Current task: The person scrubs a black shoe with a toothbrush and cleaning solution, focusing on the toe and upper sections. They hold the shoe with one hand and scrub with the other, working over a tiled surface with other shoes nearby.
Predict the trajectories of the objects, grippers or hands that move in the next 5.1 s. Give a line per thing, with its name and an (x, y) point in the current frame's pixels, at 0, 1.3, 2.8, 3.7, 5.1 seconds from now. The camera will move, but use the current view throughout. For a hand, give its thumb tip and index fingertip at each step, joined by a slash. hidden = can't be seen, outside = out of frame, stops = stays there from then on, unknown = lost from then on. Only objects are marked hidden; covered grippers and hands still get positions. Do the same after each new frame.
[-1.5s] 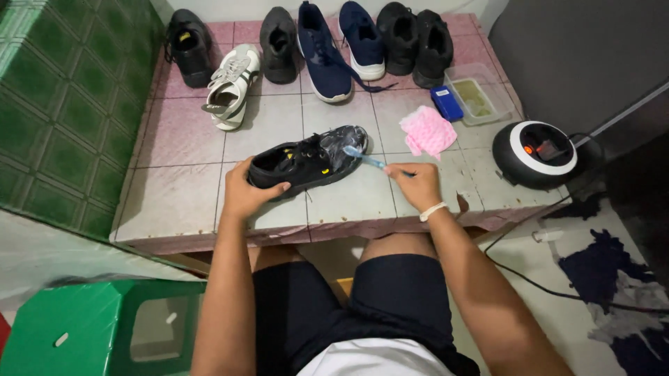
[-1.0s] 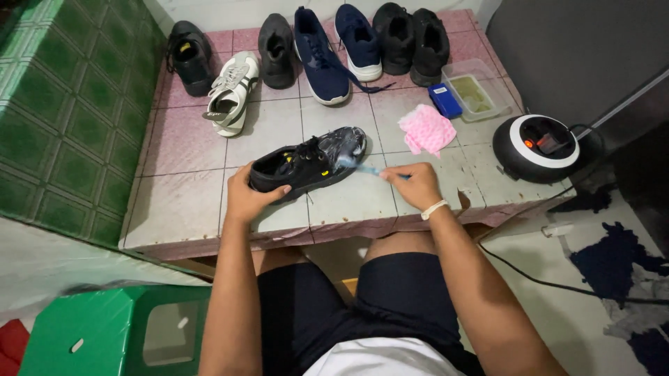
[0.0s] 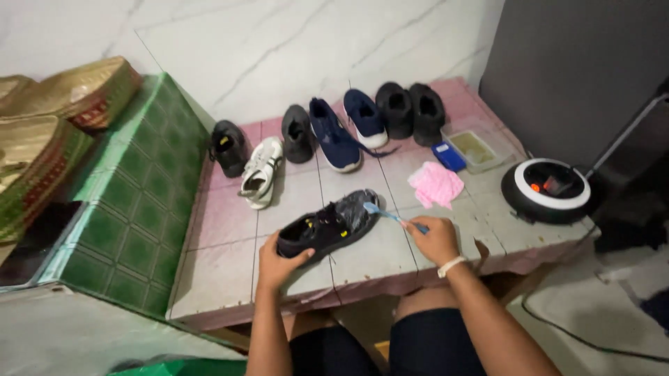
blue toothbrush: (393, 217) (383, 224) (382, 237) (399, 212) (389, 227)
right hand: (406, 225)/(407, 223) (400, 231)/(396, 231) (398, 240)/(396, 237) (414, 221)/(413, 221) (406, 231)/(405, 230)

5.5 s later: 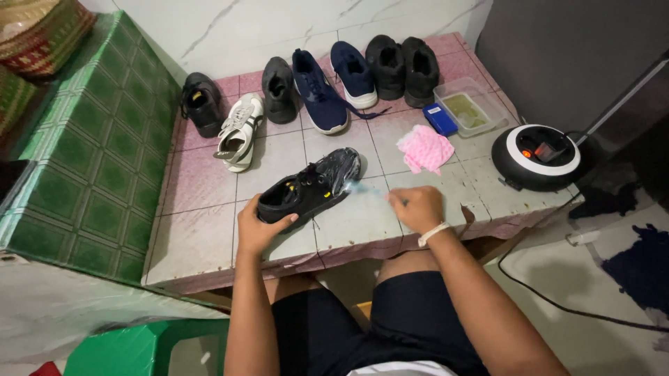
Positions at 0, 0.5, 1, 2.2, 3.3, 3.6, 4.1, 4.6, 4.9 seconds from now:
blue toothbrush: (377, 193) (379, 182) (383, 177) (395, 170) (384, 179) (375, 191) (373, 189) (380, 185) (369, 197)
right hand: (391, 196)/(390, 193) (393, 193)/(393, 187) (396, 187)/(398, 184) (401, 181)/(404, 181) (396, 188)/(396, 184) (391, 196)/(390, 190) (387, 195)/(386, 191) (393, 193)/(390, 189) (385, 200)/(382, 198)

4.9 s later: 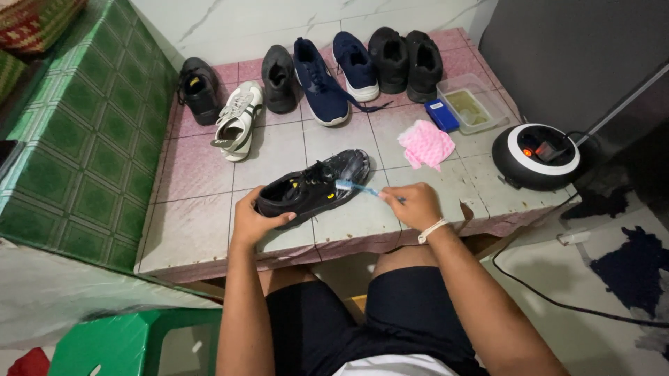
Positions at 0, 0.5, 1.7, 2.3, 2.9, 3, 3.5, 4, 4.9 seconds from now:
blue toothbrush: (369, 191) (372, 188) (377, 183) (389, 171) (373, 192) (374, 189) (372, 188) (372, 190) (386, 170)
right hand: (385, 195)/(382, 192) (388, 193)/(385, 189) (391, 190)/(391, 183) (399, 181)/(400, 175) (387, 197)/(386, 191) (388, 195)/(388, 189) (388, 194)/(387, 190) (386, 195)/(386, 190) (398, 183)/(399, 176)

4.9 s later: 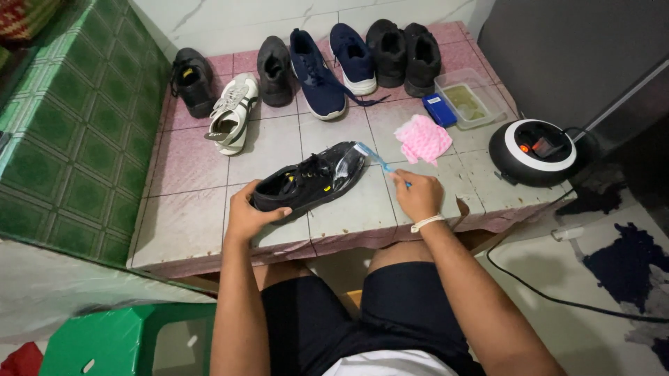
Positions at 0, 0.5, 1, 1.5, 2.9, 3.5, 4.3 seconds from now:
blue toothbrush: (383, 165) (383, 167) (372, 184) (371, 183) (371, 185) (378, 181) (380, 178)
right hand: (395, 178)/(396, 171) (395, 178)/(396, 172) (387, 190)/(385, 185) (385, 190)/(385, 183) (384, 190)/(385, 186) (392, 184)/(390, 184) (392, 180)/(396, 186)

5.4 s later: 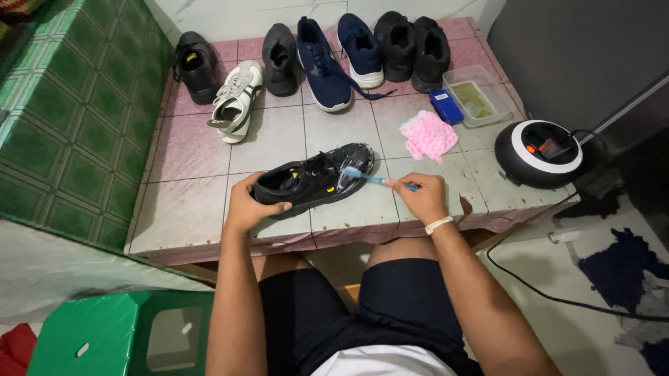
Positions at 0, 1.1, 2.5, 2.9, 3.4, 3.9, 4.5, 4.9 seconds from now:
blue toothbrush: (379, 181) (383, 175) (391, 168) (388, 177) (377, 162) (383, 156) (387, 133) (382, 109)
right hand: (392, 183)/(396, 186) (396, 180)/(400, 185) (401, 176)/(404, 178) (406, 171)/(404, 173) (392, 169)/(396, 170) (394, 166)/(402, 168) (400, 149)/(404, 152) (395, 123)/(398, 119)

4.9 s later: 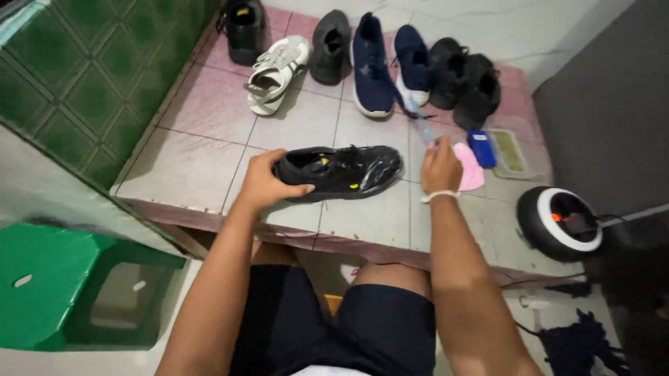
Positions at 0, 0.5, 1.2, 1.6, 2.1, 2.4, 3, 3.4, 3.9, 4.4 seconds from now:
black lace-up shoe with yellow logo and soapy toe: (339, 172) (356, 168) (336, 187) stops
blue toothbrush: (424, 128) (445, 89) (395, 142) (393, 141) (401, 136) (404, 145) (404, 144) (403, 138) stops
left hand: (312, 190)/(296, 164) (318, 177)/(318, 158) (302, 102)/(321, 114) (311, 95)/(327, 110) (319, 86)/(333, 101) (320, 85)/(332, 101) (321, 86)/(333, 102) (320, 86)/(333, 103) (319, 87)/(331, 104) (309, 105)/(296, 92)
right hand: (432, 147)/(437, 144) (459, 102)/(456, 107) (402, 111)/(399, 120) (397, 127)/(397, 122) (404, 120)/(405, 117) (403, 128)/(404, 123) (403, 124)/(406, 120) (404, 123)/(406, 118) (404, 126)/(409, 120) (407, 125)/(411, 119)

